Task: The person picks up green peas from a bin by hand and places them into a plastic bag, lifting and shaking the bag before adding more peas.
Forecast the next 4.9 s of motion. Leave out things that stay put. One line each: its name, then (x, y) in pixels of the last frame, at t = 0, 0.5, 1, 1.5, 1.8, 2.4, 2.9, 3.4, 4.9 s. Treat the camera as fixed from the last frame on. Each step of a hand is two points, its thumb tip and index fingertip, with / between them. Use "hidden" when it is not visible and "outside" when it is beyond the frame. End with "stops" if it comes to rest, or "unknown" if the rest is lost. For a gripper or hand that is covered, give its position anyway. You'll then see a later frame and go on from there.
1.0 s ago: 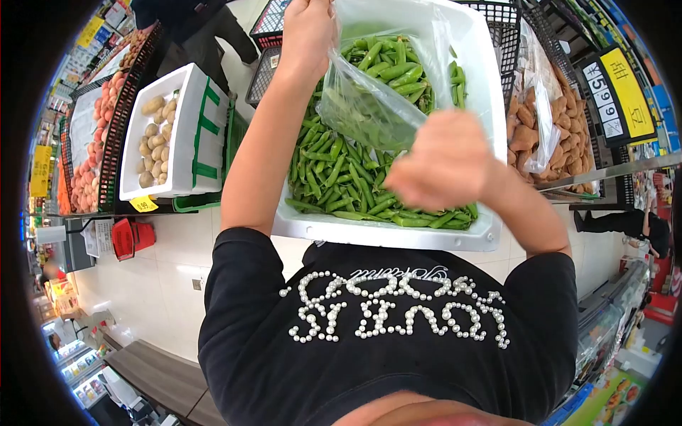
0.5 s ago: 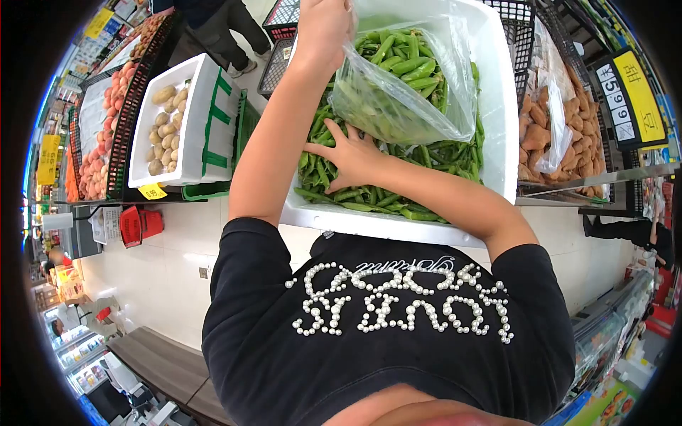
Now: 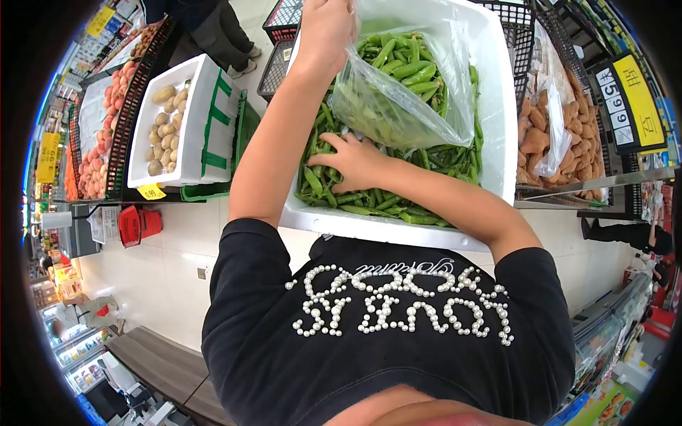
clear plastic produce bag: (403, 83) (405, 75) (399, 65) (398, 72) (395, 77) (392, 72) (415, 79) (404, 99) (427, 78)
handful of green pea pods: (336, 162) (338, 153) (350, 146) outside (387, 24) hidden hidden hidden hidden
left hand: outside outside outside outside outside outside outside (365, 20)/(361, 19) (349, 82)/(354, 98)
right hand: (341, 187)/(315, 163) (339, 173)/(323, 155) (348, 173)/(338, 149) outside (378, 43)/(365, 3) (434, 119)/(435, 90) (495, 63)/(499, 58) (480, 42)/(484, 33) (505, 97)/(509, 119)

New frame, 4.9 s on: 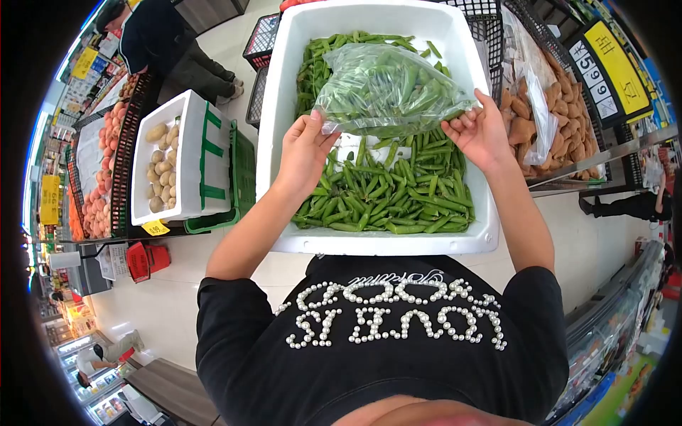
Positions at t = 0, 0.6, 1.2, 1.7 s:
clear plastic produce bag: (388, 92) (397, 81) (420, 78) (362, 66)
left hand: (314, 110)/(321, 124) (315, 76)/(322, 90) unknown
right hand: (472, 94)/(478, 116) (493, 92)/(488, 104) unknown

